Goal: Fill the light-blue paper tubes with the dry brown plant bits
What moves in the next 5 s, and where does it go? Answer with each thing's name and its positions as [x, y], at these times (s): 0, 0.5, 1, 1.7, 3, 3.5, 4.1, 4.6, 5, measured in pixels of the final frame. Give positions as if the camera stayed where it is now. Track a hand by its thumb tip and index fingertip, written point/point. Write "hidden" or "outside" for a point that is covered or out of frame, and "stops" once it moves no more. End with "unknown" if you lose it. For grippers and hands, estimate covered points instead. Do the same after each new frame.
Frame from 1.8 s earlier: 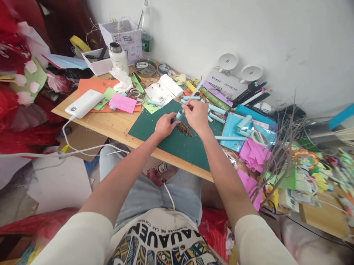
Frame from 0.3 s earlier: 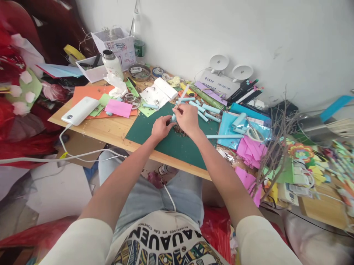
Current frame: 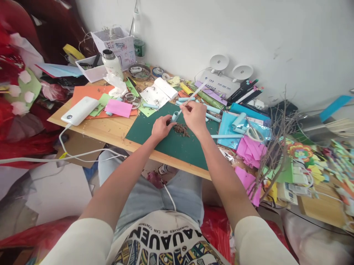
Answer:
translucent white stick: [191, 97] [188, 95] [192, 97] [192, 96] [185, 94] [191, 98] [186, 94] [194, 96] [192, 94]

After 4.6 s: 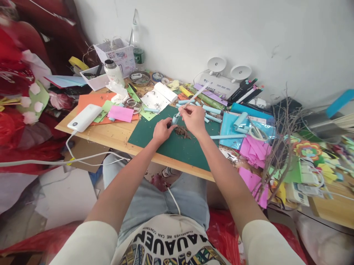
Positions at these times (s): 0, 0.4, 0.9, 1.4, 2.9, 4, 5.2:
translucent white stick: [193, 98] [191, 97] [189, 98] [189, 100] [183, 97] [186, 98] [183, 97]

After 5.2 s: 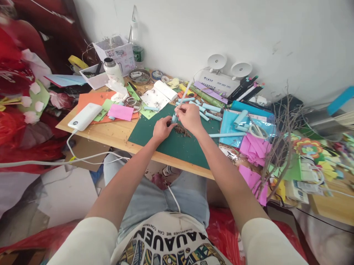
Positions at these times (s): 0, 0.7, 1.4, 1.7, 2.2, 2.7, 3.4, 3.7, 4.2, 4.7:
translucent white stick: [184, 96] [186, 96] [218, 108] [205, 133] [199, 142] stops
right hand: [177, 107]/[178, 115] [177, 108]/[177, 114] [205, 112]/[204, 120] [197, 139]/[201, 146] [188, 136]/[190, 134] [189, 130]/[186, 129] [189, 130]/[186, 129] [188, 132]/[185, 127] [188, 130]/[184, 130] [189, 124]/[187, 125]

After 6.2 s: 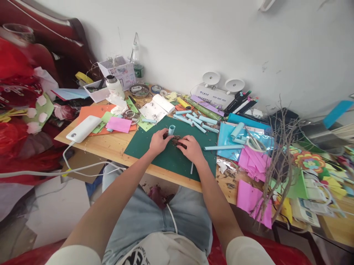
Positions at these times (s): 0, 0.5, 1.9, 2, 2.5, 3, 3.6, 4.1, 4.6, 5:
right hand: [179, 145]/[178, 143] [187, 134]/[184, 134] [180, 140]/[178, 138] [176, 142]/[176, 140] [183, 138]/[181, 138] [186, 146]/[185, 146] [186, 141]/[180, 140] [182, 141]/[179, 138] [184, 139]/[183, 141] [182, 139]/[180, 141]

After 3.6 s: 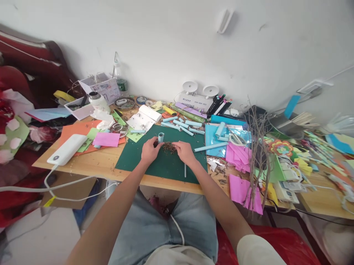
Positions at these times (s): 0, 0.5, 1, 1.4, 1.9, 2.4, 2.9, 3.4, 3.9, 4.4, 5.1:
right hand: [176, 145]/[171, 145] [173, 146]/[170, 144] [174, 144]/[173, 146] [172, 144]/[170, 146] [172, 137]/[171, 137] [163, 132]/[161, 133] [167, 137]/[161, 137] [172, 135]/[167, 134] [176, 146]/[173, 148] [167, 133]/[165, 134] [171, 136]/[162, 136]

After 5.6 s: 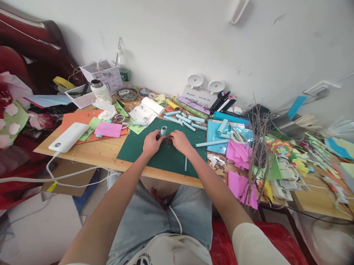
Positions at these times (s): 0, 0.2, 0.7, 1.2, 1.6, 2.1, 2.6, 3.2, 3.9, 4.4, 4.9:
translucent white stick: [186, 155] [186, 155] [186, 155] [186, 155] [186, 155] [186, 155] [186, 155] [186, 155] [184, 151] [175, 112] [169, 116]
right hand: [172, 136]/[168, 138] [175, 135]/[171, 133] [175, 136]/[173, 136] [176, 139]/[172, 139] [174, 139]/[171, 138] [171, 127]/[170, 127] [170, 127]/[164, 124] [168, 132]/[160, 131] [185, 149]/[187, 154] [175, 114]/[175, 116] [167, 120]/[166, 121]

